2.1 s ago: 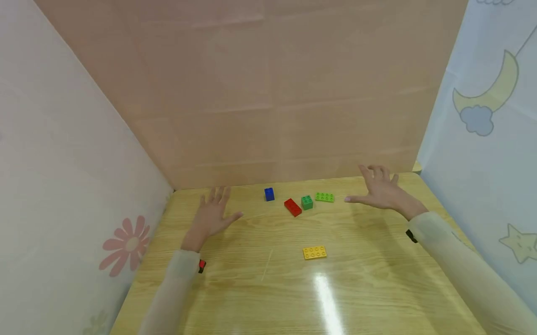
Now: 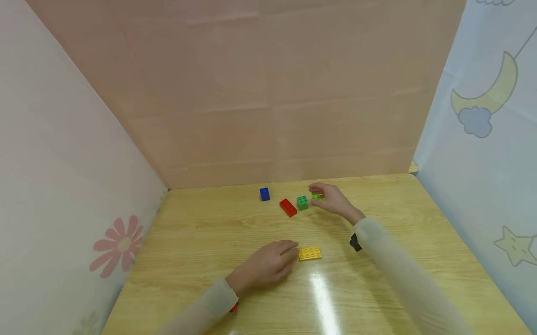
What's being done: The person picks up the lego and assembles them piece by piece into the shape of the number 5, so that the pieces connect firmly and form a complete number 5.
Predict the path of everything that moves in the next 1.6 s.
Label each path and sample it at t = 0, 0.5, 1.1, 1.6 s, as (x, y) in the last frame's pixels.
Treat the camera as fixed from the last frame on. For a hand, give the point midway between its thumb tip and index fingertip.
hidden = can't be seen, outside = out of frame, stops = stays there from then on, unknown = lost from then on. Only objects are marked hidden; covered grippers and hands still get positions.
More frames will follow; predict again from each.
left hand: (301, 263) (305, 273) stops

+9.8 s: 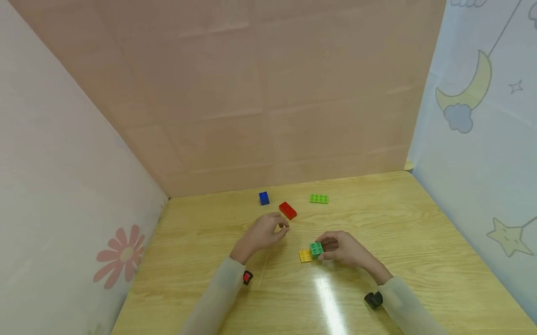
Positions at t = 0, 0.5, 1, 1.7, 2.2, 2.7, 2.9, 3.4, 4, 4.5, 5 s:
left hand: (293, 233) (291, 218) (291, 213) (292, 211) (294, 212) stops

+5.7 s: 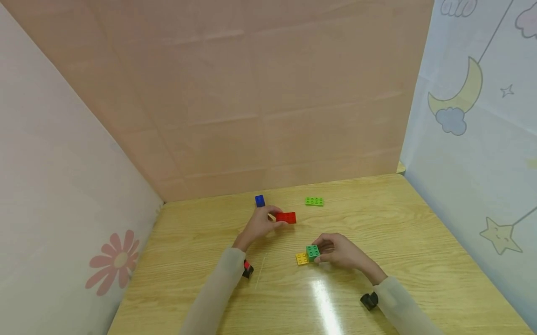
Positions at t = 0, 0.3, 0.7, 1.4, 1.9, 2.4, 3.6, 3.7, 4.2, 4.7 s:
red rectangular lego brick: (286, 218) (290, 221) (295, 230) (303, 244) (308, 248) stops
left hand: (289, 221) (293, 224) (299, 234) (307, 249) (313, 254) stops

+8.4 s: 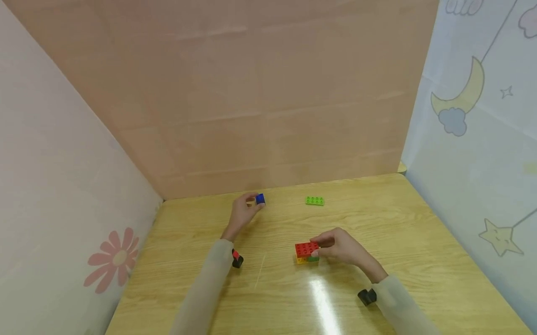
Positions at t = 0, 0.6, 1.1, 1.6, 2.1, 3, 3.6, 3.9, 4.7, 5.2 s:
blue square lego brick: (260, 199) (260, 199) (260, 199) (259, 199) (261, 199) (267, 198) (278, 206) (285, 212) (294, 231) (298, 238)
left hand: (264, 201) (263, 199) (261, 200) (262, 200) (265, 200) (273, 198) (283, 207) (291, 214) (301, 234) (306, 242)

